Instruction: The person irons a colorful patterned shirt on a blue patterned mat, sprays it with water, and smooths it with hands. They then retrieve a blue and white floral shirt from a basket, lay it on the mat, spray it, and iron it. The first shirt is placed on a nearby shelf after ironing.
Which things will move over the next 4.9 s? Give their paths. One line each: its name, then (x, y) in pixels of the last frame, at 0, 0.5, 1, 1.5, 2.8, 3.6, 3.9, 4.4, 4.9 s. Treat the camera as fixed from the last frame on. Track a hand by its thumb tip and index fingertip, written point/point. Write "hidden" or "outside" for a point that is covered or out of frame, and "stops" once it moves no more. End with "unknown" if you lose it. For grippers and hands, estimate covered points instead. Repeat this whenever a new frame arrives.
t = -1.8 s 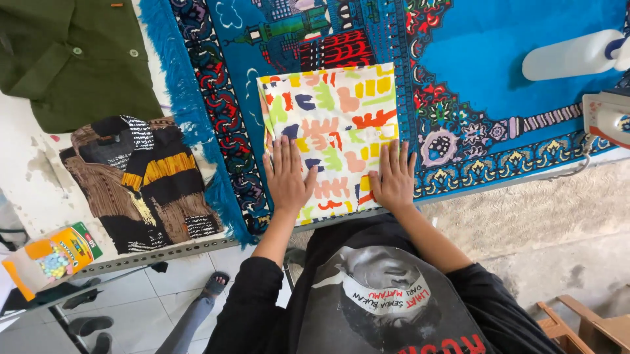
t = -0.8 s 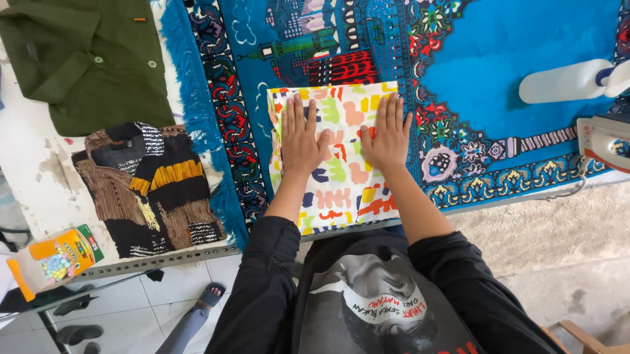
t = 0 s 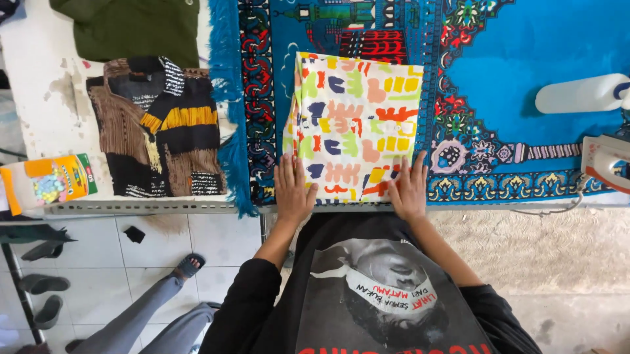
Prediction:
white shirt with colorful pattern: (354, 130) (354, 128) (364, 136) (392, 145) (394, 148) stops
left hand: (318, 184)/(302, 158) (308, 181)/(297, 183) (325, 197)/(306, 184) (378, 216)/(358, 202) (374, 219)/(361, 207) (367, 213)/(367, 214) (375, 214)/(370, 213) (374, 214)/(360, 205) (375, 217)/(364, 205)
right hand: (388, 181)/(403, 155) (398, 172)/(409, 167) (422, 168)/(424, 163) (468, 182)/(473, 165) (383, 217)/(377, 213) (379, 236)/(375, 228) (390, 232)/(385, 224) (460, 169)/(473, 156) (462, 178)/(466, 173)

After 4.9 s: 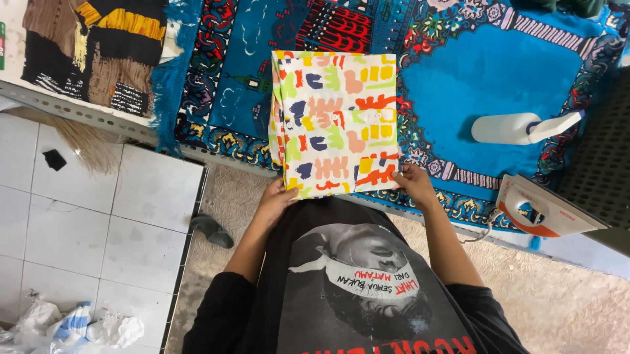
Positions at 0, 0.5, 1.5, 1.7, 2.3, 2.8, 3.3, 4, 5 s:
white shirt with colorful pattern: (337, 124) (334, 122) (341, 91) (338, 88) (341, 103) (341, 103) (341, 103) (340, 102) (338, 98)
white spray bottle: (516, 129) (516, 129) (516, 129) (516, 129) (516, 129) (515, 125) (385, 191) (349, 186) (353, 213)
left hand: (299, 188)/(294, 177) (267, 128)/(254, 123) (304, 30)/(288, 7) (328, 127)/(323, 95) (309, 190)/(311, 162) (282, 215)/(277, 192) (232, 208)/(226, 202) (290, 80)/(298, 57) (283, 172)/(297, 159)
right hand: (389, 172)/(394, 171) (400, 128)/(405, 130) (398, 49)/(414, 32) (371, 118)/(392, 94) (487, 133)/(547, 150) (529, 101)/(551, 105) (378, 182)/(379, 174) (351, 167)/(352, 164) (353, 195)/(356, 191)

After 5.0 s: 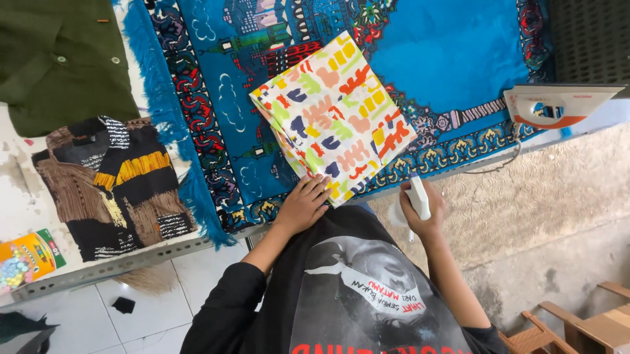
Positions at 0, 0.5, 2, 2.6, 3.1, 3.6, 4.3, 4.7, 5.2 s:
white spray bottle: (411, 206) (417, 207) (480, 65) stops
white and orange iron: (554, 106) (554, 106) (554, 106) (522, 129) (339, 160) (325, 161) (321, 150) (336, 140) (330, 149)
left hand: (330, 207)/(335, 189) (326, 209)/(327, 199) (334, 195)/(330, 198) (335, 196)/(333, 197) (336, 198)/(331, 196) (313, 194)/(313, 197) (305, 177)/(302, 157) (311, 180)/(306, 157) (311, 178)/(304, 152)
right hand: (404, 193)/(404, 188) (404, 201)/(406, 197) (535, 131)/(566, 125) (525, 137)/(531, 141) (346, 164)/(343, 140) (331, 166)/(334, 147) (325, 160)/(331, 142) (337, 148)/(346, 131) (336, 160)/(344, 145)

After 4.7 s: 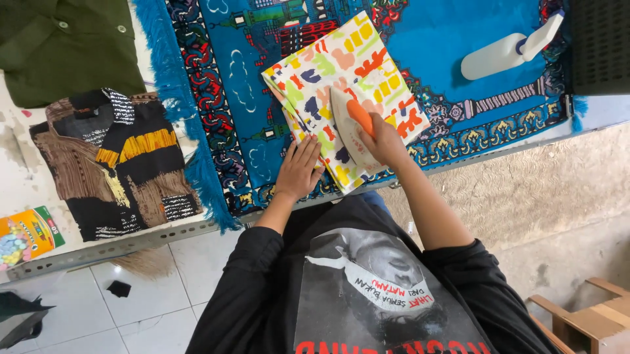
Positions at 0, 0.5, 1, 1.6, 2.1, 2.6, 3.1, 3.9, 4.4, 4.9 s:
white and orange iron: (354, 126) (347, 134) (349, 152) (376, 111) (399, 114) (418, 106) (421, 83) (373, 170) (300, 90) (296, 87)
left hand: (326, 167)/(322, 142) (327, 165)/(321, 137) (324, 160)/(318, 137) (323, 161)/(318, 138) (323, 161)/(319, 138) (323, 161)/(319, 138) (321, 161)/(319, 138) (323, 161)/(316, 135) stops
right hand: (356, 133)/(365, 117) (353, 146)/(362, 132) (353, 167)/(362, 154) (374, 119)/(386, 110) (396, 123)/(406, 116) (412, 117)/(422, 112) (414, 93)/(423, 90) (379, 192)/(379, 177) (305, 104)/(317, 96) (309, 106)/(320, 99)

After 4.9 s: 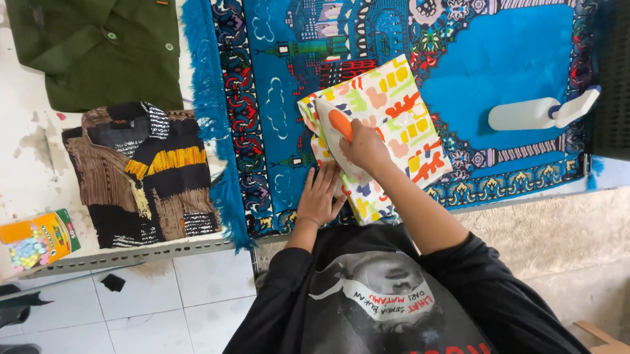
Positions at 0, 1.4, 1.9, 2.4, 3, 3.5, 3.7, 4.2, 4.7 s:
white shirt with colorful pattern: (375, 139) (375, 139) (375, 139) (375, 139) (377, 140) (389, 138) (383, 173) (358, 172) (347, 162)
white and orange iron: (338, 131) (358, 78) outside (495, 63) stops
left hand: (348, 195)/(340, 166) (347, 191)/(343, 166) (346, 192)/(345, 166) (336, 190)/(320, 166) (311, 109)/(287, 105) (320, 102)/(317, 98) (317, 130)/(302, 98) (260, 132)/(251, 130) (303, 215)/(288, 212)
right hand: (341, 141)/(351, 135) (385, 71)/(378, 71) (490, 5)/(499, 9) (474, 78)/(501, 70) (361, 224)/(363, 205) (407, 215)/(401, 206) (456, 220)/(451, 214) (442, 126)/(439, 120) (397, 208)/(404, 203)

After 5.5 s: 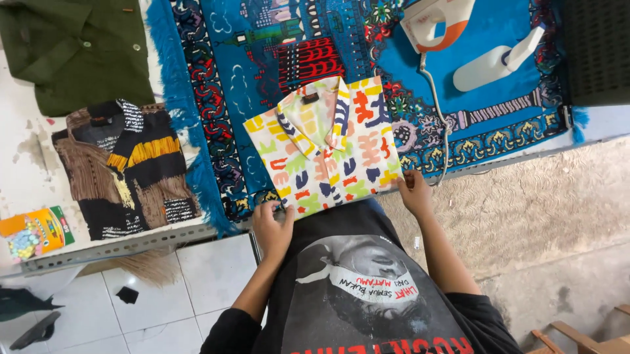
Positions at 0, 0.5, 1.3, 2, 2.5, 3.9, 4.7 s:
left hand: (291, 208)/(278, 205) (365, 91)/(366, 78) (368, 88)/(367, 81) (372, 82)/(374, 74) (374, 76)/(380, 70) (363, 86)/(364, 78) (378, 118)/(386, 99)
right hand: (398, 179)/(406, 174) (402, 184)/(408, 179) (365, 108)/(383, 89) (372, 108)/(375, 96) (394, 177)/(401, 170) (403, 180)/(407, 182) (376, 173)/(389, 150)

